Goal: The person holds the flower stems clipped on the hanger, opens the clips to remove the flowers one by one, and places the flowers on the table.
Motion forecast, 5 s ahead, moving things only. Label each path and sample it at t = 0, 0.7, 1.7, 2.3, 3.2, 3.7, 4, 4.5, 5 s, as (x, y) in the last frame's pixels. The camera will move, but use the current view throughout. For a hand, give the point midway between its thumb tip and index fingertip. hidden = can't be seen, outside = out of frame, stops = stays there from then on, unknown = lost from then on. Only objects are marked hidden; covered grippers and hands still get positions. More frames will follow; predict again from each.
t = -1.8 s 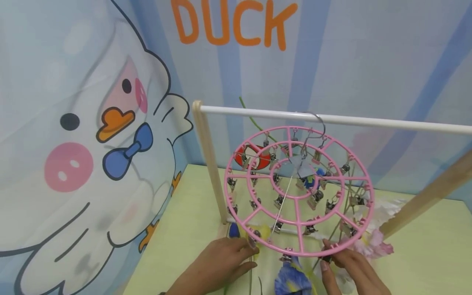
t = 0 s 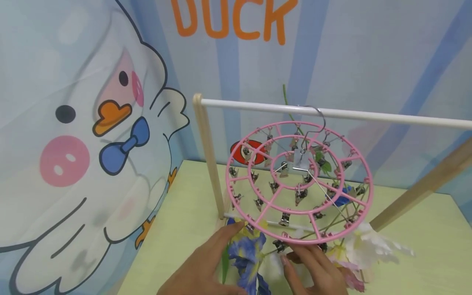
blue iris flower: (247, 254) (247, 254) (250, 252) (253, 250) (254, 253) (254, 258) (254, 261) stops
left hand: (245, 241) (243, 240) (261, 241) (261, 239) (257, 238) stops
right hand: (278, 240) (266, 236) (265, 238) (263, 237) (263, 238) (262, 237) (263, 236) (261, 236) (260, 233)

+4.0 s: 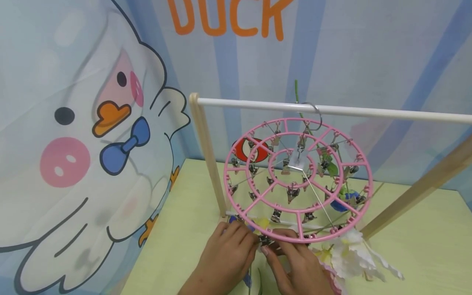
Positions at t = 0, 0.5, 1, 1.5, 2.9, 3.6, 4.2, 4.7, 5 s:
blue iris flower: (248, 262) (247, 264) (247, 264) (246, 265) (229, 247) (216, 237) (204, 236) (196, 235) (193, 234)
left hand: (255, 235) (255, 235) (255, 236) (255, 236) (235, 237) (222, 239) (212, 239) (202, 238) (200, 238)
right hand: (261, 236) (259, 235) (258, 232) (258, 231) (274, 225) (277, 222) (280, 222) (284, 220) (288, 222)

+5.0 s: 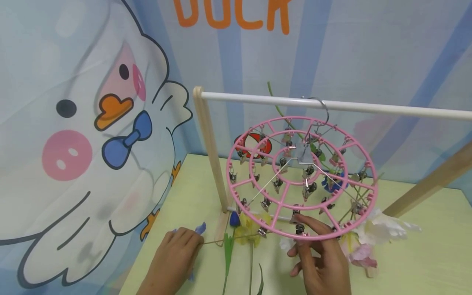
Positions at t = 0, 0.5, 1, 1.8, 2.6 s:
blue iris flower: (198, 234) (198, 233) (206, 222) (223, 216) (243, 219)
left hand: (204, 238) (206, 237) (221, 230) (244, 231) (258, 239)
right hand: (294, 220) (308, 234) (311, 236) (308, 235) (304, 236)

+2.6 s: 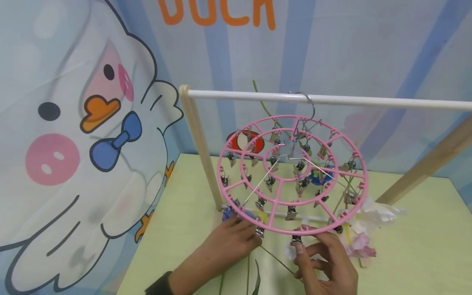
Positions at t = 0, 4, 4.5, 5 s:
blue iris flower: (237, 216) hidden (289, 222) (291, 222)

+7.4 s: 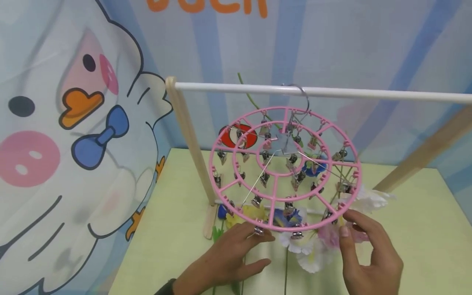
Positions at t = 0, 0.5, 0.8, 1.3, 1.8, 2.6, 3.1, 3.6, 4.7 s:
pink and white flower: (323, 243) (323, 243) (323, 243) (323, 243) (323, 243) (323, 243) (323, 243) (266, 248) (271, 247)
left hand: (268, 243) (266, 238) (264, 235) (262, 233) (267, 232) (268, 237) (268, 239) (274, 236) (282, 229)
right hand: (335, 214) (329, 210) (325, 210) (320, 212) (313, 215) (298, 220) (291, 223) (284, 223) (282, 224)

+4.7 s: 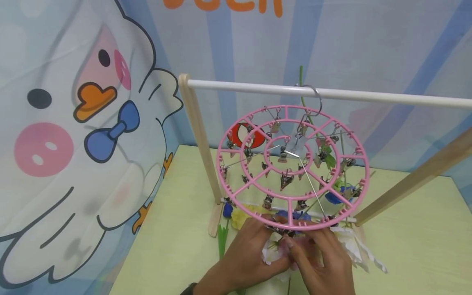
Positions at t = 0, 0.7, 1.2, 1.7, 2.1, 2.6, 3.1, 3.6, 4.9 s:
pink and white flower: (277, 252) (275, 246) (275, 246) (275, 247) (277, 251) (270, 251) (270, 251) (272, 253) (279, 264)
left hand: (287, 232) (284, 226) (285, 225) (283, 225) (283, 226) (257, 224) (264, 238) (273, 233) (277, 230)

